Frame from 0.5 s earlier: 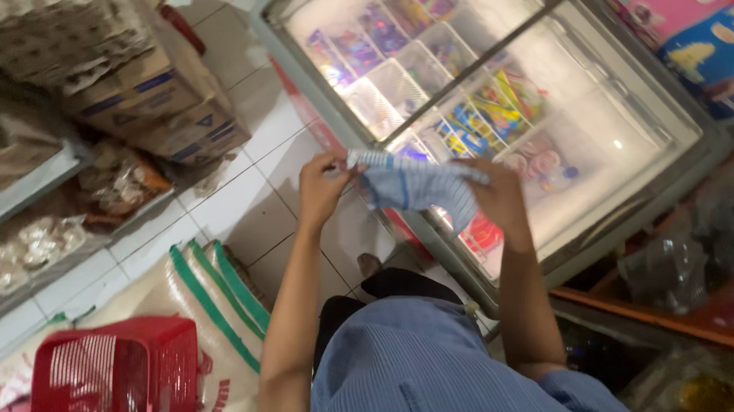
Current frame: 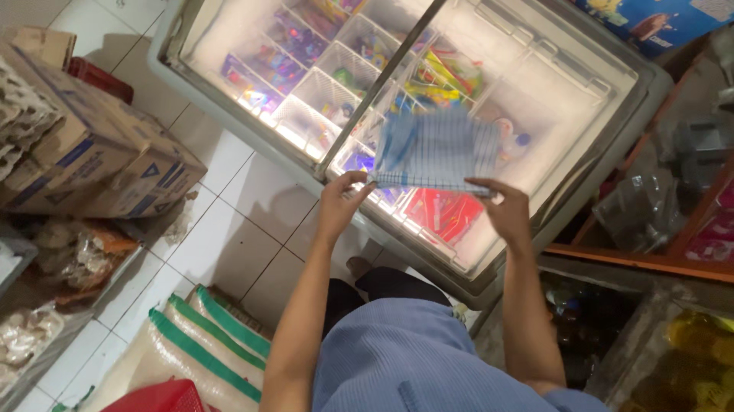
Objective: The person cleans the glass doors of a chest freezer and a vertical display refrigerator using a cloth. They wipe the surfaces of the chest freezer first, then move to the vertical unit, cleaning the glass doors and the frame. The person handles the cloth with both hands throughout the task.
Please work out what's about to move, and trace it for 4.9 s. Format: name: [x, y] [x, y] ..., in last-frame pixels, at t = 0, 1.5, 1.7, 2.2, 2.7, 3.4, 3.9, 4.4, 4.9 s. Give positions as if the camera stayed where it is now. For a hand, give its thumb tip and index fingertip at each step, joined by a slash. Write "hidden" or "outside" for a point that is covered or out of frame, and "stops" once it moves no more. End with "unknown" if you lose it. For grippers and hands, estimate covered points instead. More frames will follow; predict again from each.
blue and white checkered cloth: [436, 151] [556, 122] [510, 58] [505, 6] [540, 73] [357, 41] outside outside outside
left hand: [370, 184]/[366, 175] [403, 76]/[412, 54] [400, 70]/[408, 47] [398, 70]/[408, 48] [389, 77]/[391, 47] [273, 110]/[264, 82] [190, 49]/[179, 18] [195, 30]/outside [218, 33]/outside
right hand: [474, 195]/[470, 175] [516, 121]/[548, 105] [469, 72]/[495, 45] [462, 25]/outside [492, 92]/[515, 64] [342, 84]/[341, 59] outside outside [329, 39]/[327, 23]

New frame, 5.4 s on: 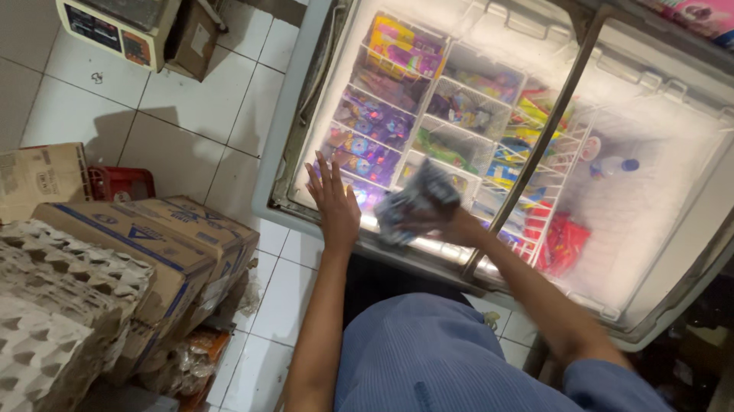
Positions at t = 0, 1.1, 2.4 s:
blue and white checkered cloth: [416, 204] [697, 140] [466, 125]
left hand: [350, 188]/[335, 159] [428, 204]/[425, 170] [356, 261]/[331, 239]
right hand: [422, 227]/[405, 210] [645, 164]/[673, 144] [403, 171]/[405, 136]

